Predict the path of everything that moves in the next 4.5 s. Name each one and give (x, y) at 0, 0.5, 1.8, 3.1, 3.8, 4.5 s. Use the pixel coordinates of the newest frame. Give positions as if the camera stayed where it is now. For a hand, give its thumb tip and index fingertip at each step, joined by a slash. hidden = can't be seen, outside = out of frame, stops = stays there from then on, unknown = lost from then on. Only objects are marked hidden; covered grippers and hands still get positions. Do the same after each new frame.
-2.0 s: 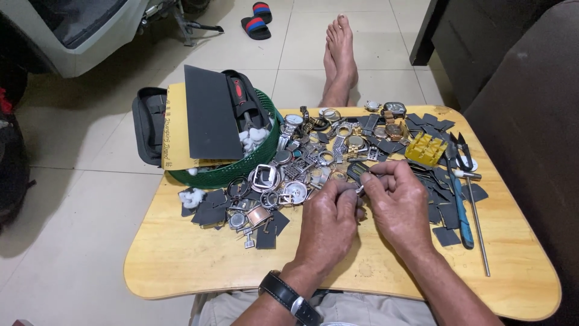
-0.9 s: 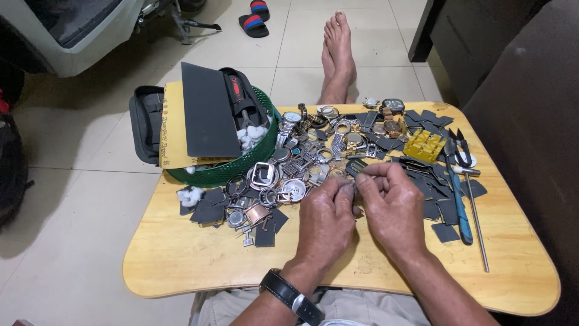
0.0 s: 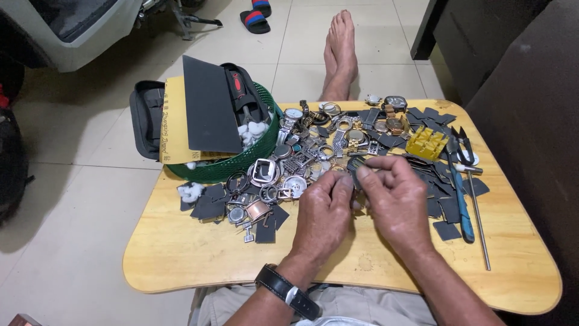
small dark sandpaper piece: (358, 176) (358, 175) (361, 175) (363, 173) (368, 169) (362, 174)

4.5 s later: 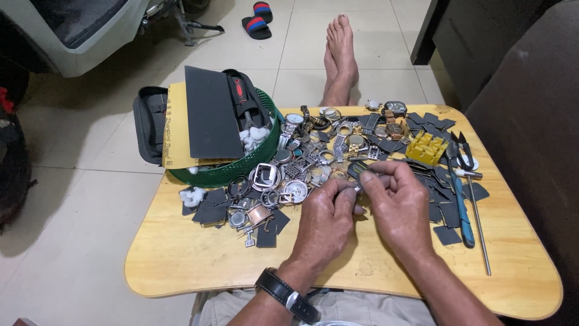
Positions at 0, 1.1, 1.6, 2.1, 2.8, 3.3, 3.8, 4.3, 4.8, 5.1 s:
small dark sandpaper piece: (362, 179) (359, 183) (362, 181) (366, 177) (355, 182) (353, 178) (350, 182) (364, 182) stops
right hand: (370, 175)/(374, 166) (366, 183)/(368, 176) (368, 176)/(368, 171) (369, 177)/(370, 171) (362, 180)/(365, 171) (360, 178)/(363, 169) (353, 183)/(352, 175) (371, 184)/(369, 174) (370, 181)/(369, 174) (367, 185)/(364, 178)

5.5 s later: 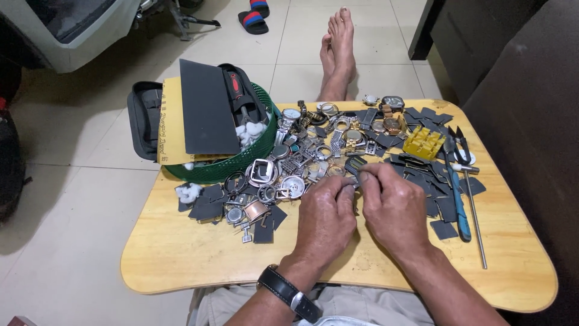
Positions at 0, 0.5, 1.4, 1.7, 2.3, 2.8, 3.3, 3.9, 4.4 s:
right hand: (370, 175)/(360, 170) (369, 178)/(361, 172) (366, 181)/(364, 175) (366, 177)/(369, 167) (364, 179)/(367, 165) (353, 189)/(361, 165) (366, 186)/(360, 171) (369, 172)/(367, 170) (366, 177)/(371, 171)

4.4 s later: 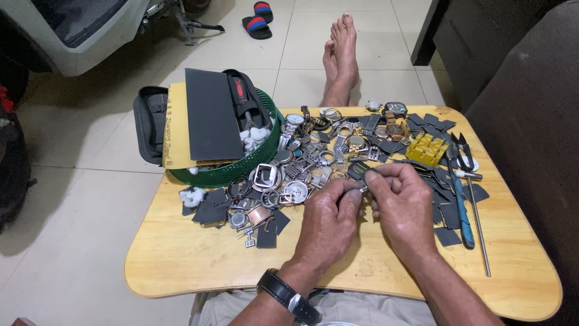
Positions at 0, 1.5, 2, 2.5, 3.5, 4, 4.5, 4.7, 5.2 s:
left hand: (356, 197)/(364, 197) (347, 189)/(358, 189) (343, 187)/(356, 187) (344, 188)/(356, 188) (352, 190)/(360, 190) (348, 186)/(358, 187) (345, 187)/(358, 188) (348, 190)/(361, 190) (346, 185)/(361, 186)

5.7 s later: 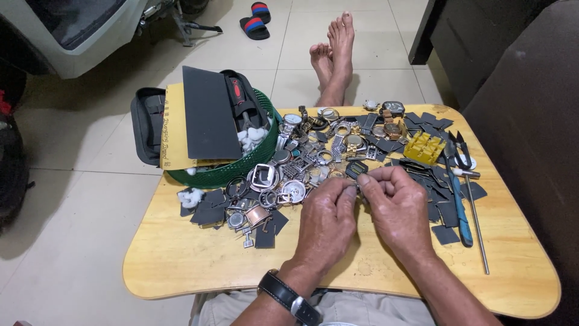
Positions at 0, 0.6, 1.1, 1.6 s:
right hand: (362, 183)/(364, 182) (366, 179)/(369, 177) (367, 178)/(369, 177) (368, 173)/(366, 173)

